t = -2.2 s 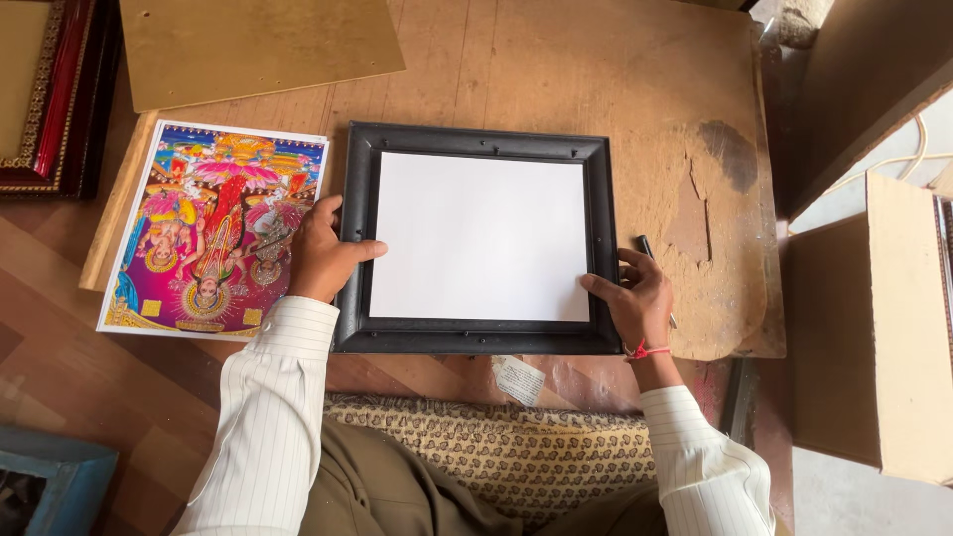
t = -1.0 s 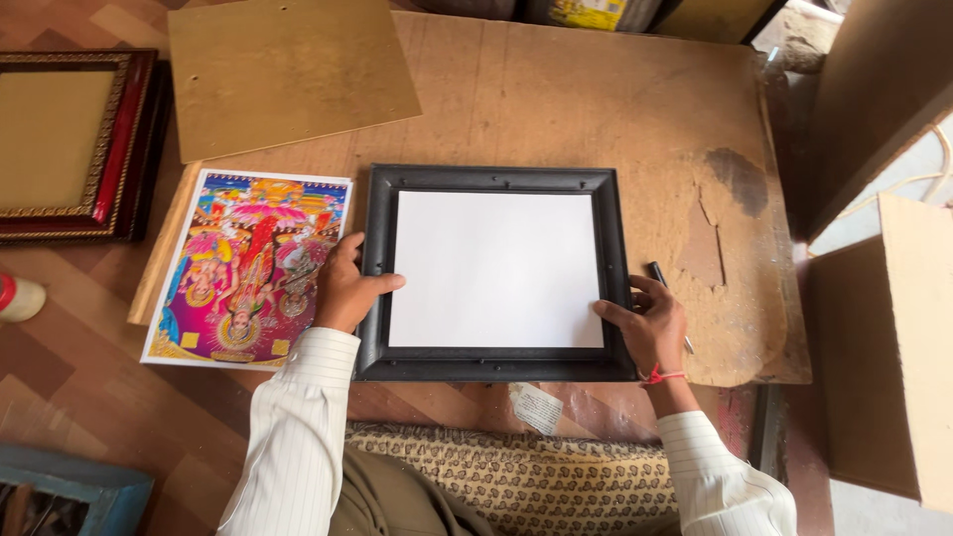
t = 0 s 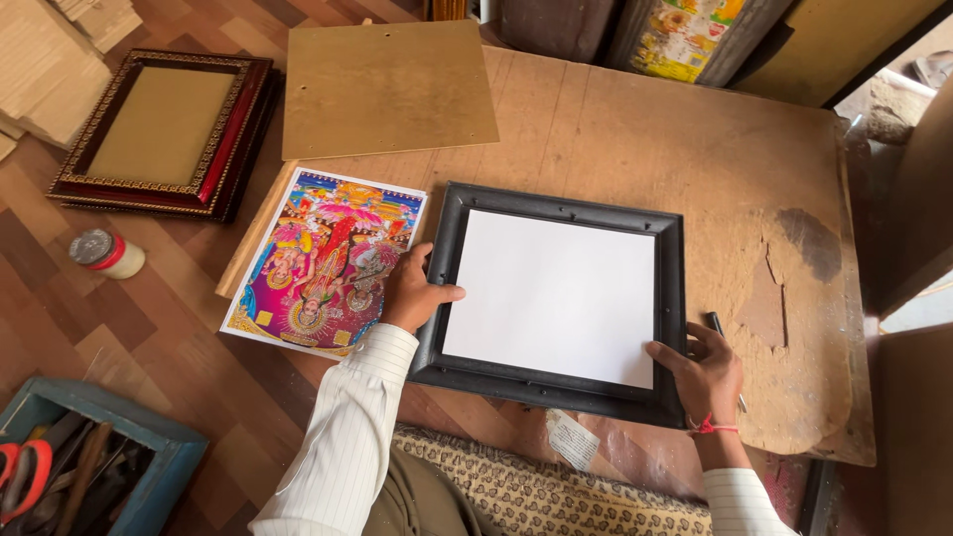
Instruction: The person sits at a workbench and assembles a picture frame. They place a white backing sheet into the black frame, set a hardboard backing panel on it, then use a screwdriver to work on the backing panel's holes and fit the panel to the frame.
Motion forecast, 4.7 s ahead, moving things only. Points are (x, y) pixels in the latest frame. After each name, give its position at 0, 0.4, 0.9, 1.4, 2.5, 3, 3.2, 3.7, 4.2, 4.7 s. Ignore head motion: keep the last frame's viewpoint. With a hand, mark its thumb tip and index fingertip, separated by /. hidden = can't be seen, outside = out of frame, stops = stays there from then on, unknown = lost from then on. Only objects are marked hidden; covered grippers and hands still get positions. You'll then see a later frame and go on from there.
picture frame with black back and ornate red-gold front: (554, 301) (555, 299) (576, 310) (576, 310) (576, 310) (576, 310) (576, 310) (576, 310) (576, 310) hidden
brown hardboard backing panel: (389, 88) (389, 88) (389, 88) (387, 67) (642, 267) (613, 286) (608, 289) (605, 291) (585, 293) (570, 294)
left hand: (459, 295)/(428, 247) (460, 287)/(427, 247) (388, 185)/(378, 177) (299, 101)/(285, 101) (435, 285)/(428, 267) (448, 274)/(446, 263) (447, 277)/(448, 267) (446, 278)/(449, 268) (463, 289)/(448, 272) (458, 294)/(443, 277)
right hand: (651, 347)/(683, 327) (653, 345)/(687, 327) (700, 323)/(716, 313) (714, 310)/(724, 305) (831, 325)/(813, 286) (783, 333)/(773, 290) (769, 335)/(762, 291) (758, 342)/(753, 300) (729, 355)/(742, 308) (705, 353)/(723, 322)

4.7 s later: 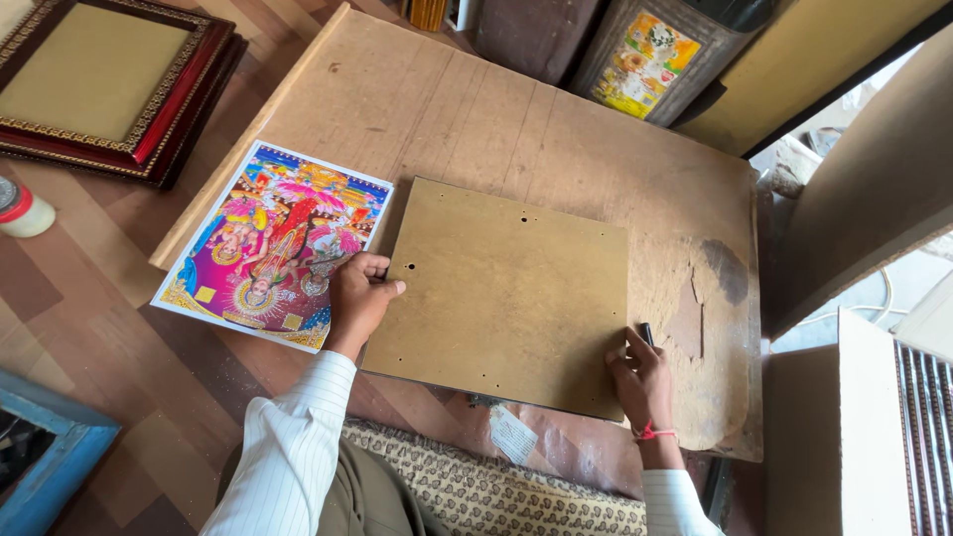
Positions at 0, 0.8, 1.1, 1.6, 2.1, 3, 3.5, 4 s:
picture frame with black back and ornate red-gold front: hidden hidden hidden (610, 422) outside outside outside hidden
brown hardboard backing panel: (506, 293) (507, 294) (508, 296) hidden hidden hidden hidden (539, 276)
left hand: (401, 284)/(387, 266) (421, 281)/(393, 256) (419, 280)/(392, 259) (409, 329)/(381, 306) outside outside (328, 483)/(301, 454) (450, 263)/(430, 234)
right hand: (613, 356)/(629, 332) (604, 323)/(615, 318) (601, 322)/(607, 323) (785, 456)/(829, 437) outside outside outside (627, 312)/(639, 304)

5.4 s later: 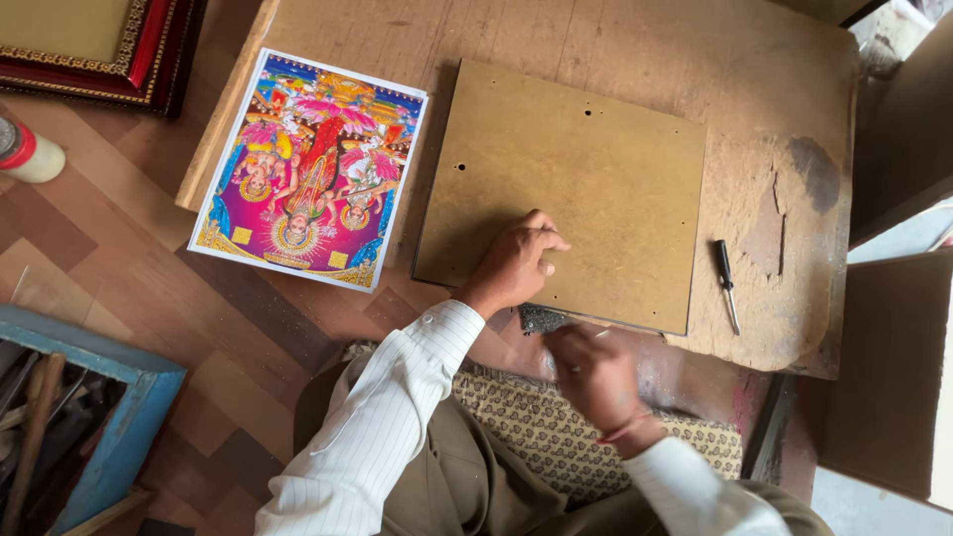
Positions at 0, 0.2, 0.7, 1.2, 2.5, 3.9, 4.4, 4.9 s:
left hand: (549, 266)/(564, 250) (541, 256)/(566, 247) (546, 256)/(567, 245) (548, 254)/(569, 246) (542, 250)/(573, 242) (547, 249)/(577, 241) (542, 247)/(567, 238) (539, 258)/(557, 252)
right hand: (557, 343)/(555, 339) (541, 342)/(529, 337) (544, 337)/(527, 330) (544, 338)/(541, 332) (565, 285)/(564, 276) (564, 279)/(563, 270) (558, 275)/(561, 268) (734, 271)/(760, 260)

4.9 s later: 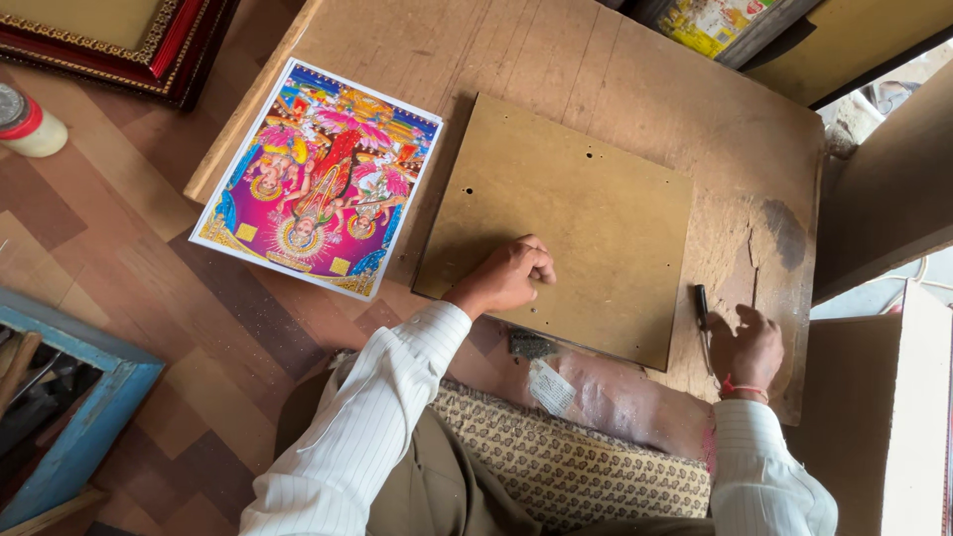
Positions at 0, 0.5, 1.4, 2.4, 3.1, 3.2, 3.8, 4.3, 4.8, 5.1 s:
black-handled screwdriver: (703, 323) (710, 297) (573, 300) (573, 308) (579, 301) (576, 299) (570, 305) (564, 305) (586, 310) (568, 309)
left hand: (529, 287)/(546, 283) (526, 296)/(537, 291) (537, 317)/(551, 305) (525, 293)/(539, 302) (527, 293)/(541, 300) (527, 292)/(543, 300) (531, 286)/(550, 299) (537, 280)/(566, 288) (550, 280)/(577, 284) (558, 277)/(578, 283)
right hand: (709, 317)/(732, 308) (708, 308)/(769, 278) (572, 303)/(599, 271) (566, 301)/(592, 282) (576, 295)/(598, 272) (576, 294)/(594, 268) (560, 296)/(578, 296) (579, 318)/(564, 304) (590, 302)/(595, 307) (611, 328)/(565, 305)

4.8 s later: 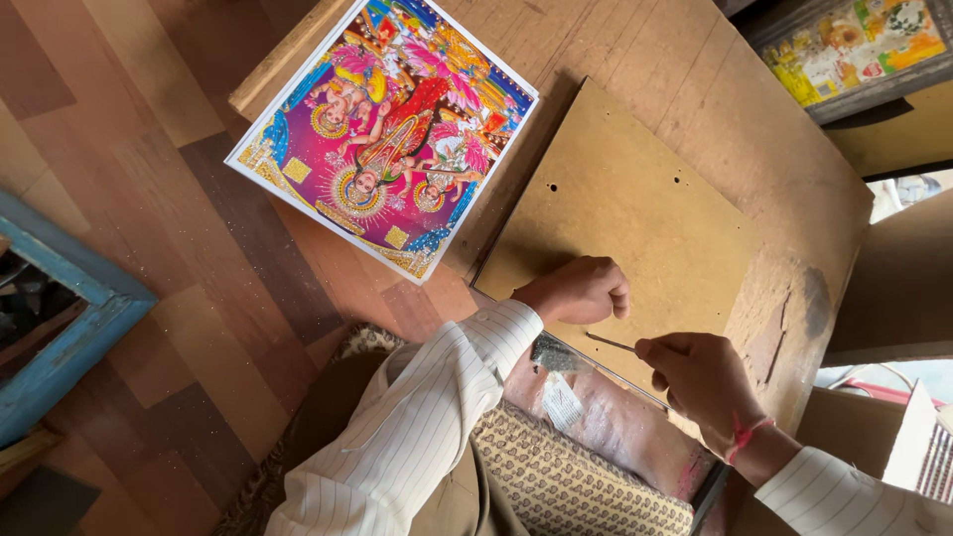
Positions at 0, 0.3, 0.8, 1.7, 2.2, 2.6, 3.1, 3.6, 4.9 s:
black-handled screwdriver: (627, 347) (610, 342) stops
left hand: (593, 303)/(619, 315) (601, 303)/(621, 315) (603, 302)/(621, 313) (614, 303)/(625, 313) (609, 302)/(624, 312) (618, 306)/(620, 314) stops
right hand: (640, 345)/(639, 348) (658, 379)/(613, 340) (626, 343)/(620, 340) (625, 360)/(619, 345) (633, 373)/(622, 358) (628, 353)/(623, 352) (647, 381)/(620, 349) (626, 344)/(621, 348) (624, 352)/(619, 344)

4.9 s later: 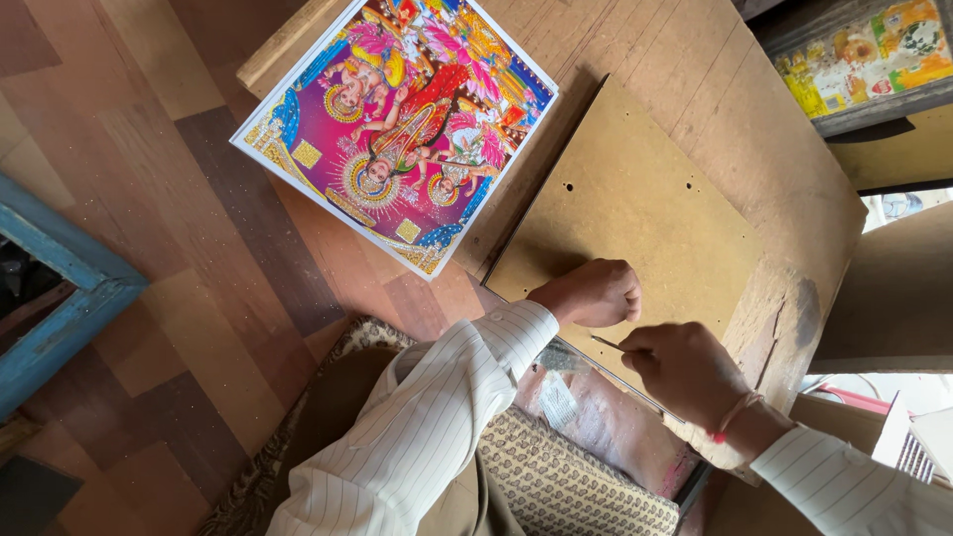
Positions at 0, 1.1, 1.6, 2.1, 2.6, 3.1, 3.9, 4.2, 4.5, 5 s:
black-handled screwdriver: (616, 347) outside (670, 491) (709, 450) (694, 408) (685, 380) (705, 375) (705, 375) (705, 375) hidden
left hand: (623, 311)/(630, 321) (526, 412)/(526, 403) (523, 343)/(524, 328) (564, 319)/(559, 304) (511, 339)/(499, 321) (512, 346)/(508, 338) (521, 344)/(517, 342) (597, 374)/(595, 370) (631, 342)/(636, 342) (617, 351)/(624, 347)
right hand: (628, 358)/(623, 350) outside (647, 480)/(671, 467) (714, 429)/(736, 420) (690, 376)/(695, 375) (690, 369)/(694, 373) (644, 378)/(638, 379) (645, 357)/(641, 356) (668, 362)/(668, 360) (733, 371)/(720, 363)

